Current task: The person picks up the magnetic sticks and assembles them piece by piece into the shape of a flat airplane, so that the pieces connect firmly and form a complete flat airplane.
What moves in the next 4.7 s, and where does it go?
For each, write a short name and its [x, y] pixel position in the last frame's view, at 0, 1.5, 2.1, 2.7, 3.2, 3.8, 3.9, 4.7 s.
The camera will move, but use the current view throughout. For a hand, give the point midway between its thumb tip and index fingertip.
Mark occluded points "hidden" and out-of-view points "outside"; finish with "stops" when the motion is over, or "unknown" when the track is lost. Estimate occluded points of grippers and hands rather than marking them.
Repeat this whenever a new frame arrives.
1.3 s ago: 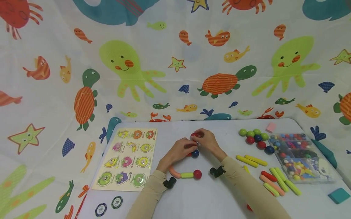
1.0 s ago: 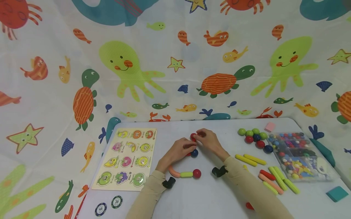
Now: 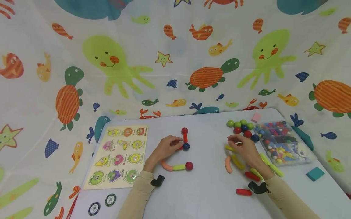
pink curved magnetic stick: [228, 165] [217, 155] [204, 132] [197, 129] [192, 129] stops
left hand: [180, 143] [178, 141] [177, 135] [180, 131] [181, 131] stops
right hand: [225, 141] [213, 156] [199, 133] [192, 130] [188, 131] [191, 130] [193, 129] [220, 120]

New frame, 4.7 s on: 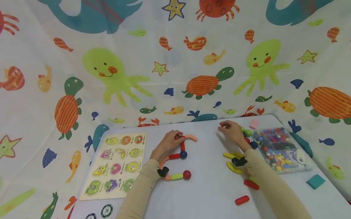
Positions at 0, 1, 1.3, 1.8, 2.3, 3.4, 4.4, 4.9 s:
green magnetic ball: hidden [228, 131] [228, 130] [229, 128] [213, 132] [198, 139] stops
right hand: [217, 127] [226, 129] [227, 130] [227, 129] [211, 133] [196, 141] [225, 142] [234, 154]

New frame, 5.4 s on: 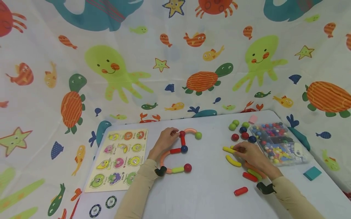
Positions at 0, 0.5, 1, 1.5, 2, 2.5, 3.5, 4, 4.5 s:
long yellow magnetic stick: [232, 151] [232, 150] [226, 146] [208, 144] [203, 144] [202, 146] [201, 147] stops
left hand: [176, 133] [177, 134] [178, 134] [179, 134] [179, 134] [180, 134] [178, 135] [193, 139] [201, 146]
right hand: [232, 153] [231, 153] [223, 149] [207, 148] [203, 147] [199, 147] [221, 132] [232, 134] [232, 136]

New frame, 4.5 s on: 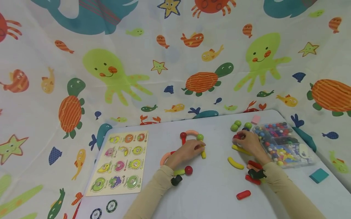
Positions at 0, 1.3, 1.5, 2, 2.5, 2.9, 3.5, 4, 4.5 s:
red magnetic ball: [237, 138] [214, 154] [211, 157] [207, 158] stops
short red magnetic stick: [254, 165] [254, 165] [254, 165] [254, 165] [254, 165] [254, 165] [254, 165] [254, 164] [250, 158]
left hand: [202, 148] [203, 148] [203, 148] [203, 147] [202, 146] [187, 140] [178, 141] [179, 142] [182, 148]
right hand: [234, 138] [211, 156] [208, 159] [204, 160] [205, 160] [227, 150] [250, 155] [251, 164] [245, 162]

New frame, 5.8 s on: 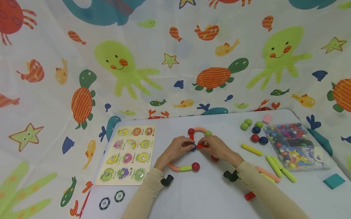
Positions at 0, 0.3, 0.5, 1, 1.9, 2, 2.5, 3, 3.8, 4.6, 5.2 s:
red magnetic ball: [191, 131] [191, 131] [191, 131] [191, 131] [191, 131] [191, 131] [191, 131] [191, 131] [184, 122] stops
pink curved magnetic stick: [200, 129] [200, 129] [200, 129] [200, 129] [200, 129] [200, 129] [200, 129] [200, 129] [190, 117] stops
green magnetic ball: [208, 134] [208, 134] [208, 134] [208, 134] [208, 134] [208, 134] [208, 134] [208, 134] [197, 117] stops
long yellow magnetic stick: hidden hidden hidden [211, 143] [208, 135] [208, 135] [208, 135] [207, 135] [200, 125] stops
red magnetic ball: [215, 159] [215, 159] [215, 159] [215, 157] [212, 147] [212, 147] [211, 147] [210, 146] [203, 136] stops
short red magnetic stick: [202, 146] [202, 146] [201, 146] [202, 147] [202, 147] [202, 147] [202, 147] [202, 147] [193, 136] stops
magnetic stick and ball assembly: [193, 148] [193, 148] [192, 146] [192, 146] [193, 146] [193, 146] [192, 146] [191, 146] [184, 136] stops
left hand: [192, 146] [192, 146] [194, 147] [196, 148] [196, 148] [196, 148] [196, 146] [187, 171] [177, 155] [181, 154] [181, 153]
right hand: [197, 148] [196, 148] [197, 148] [209, 157] [207, 150] [207, 150] unknown

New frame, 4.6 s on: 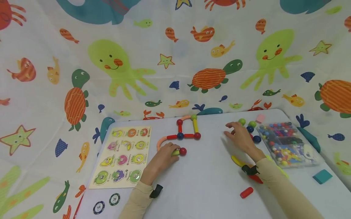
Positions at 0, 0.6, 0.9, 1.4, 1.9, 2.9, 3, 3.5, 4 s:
short lime green magnetic stick: hidden [261, 175] [261, 175] [261, 175] [260, 174] [257, 160] [257, 158] [226, 153] [193, 158]
right hand: [223, 130] [255, 142] [257, 157] [253, 168] [254, 175] [256, 162] [255, 159] [222, 151] [189, 157]

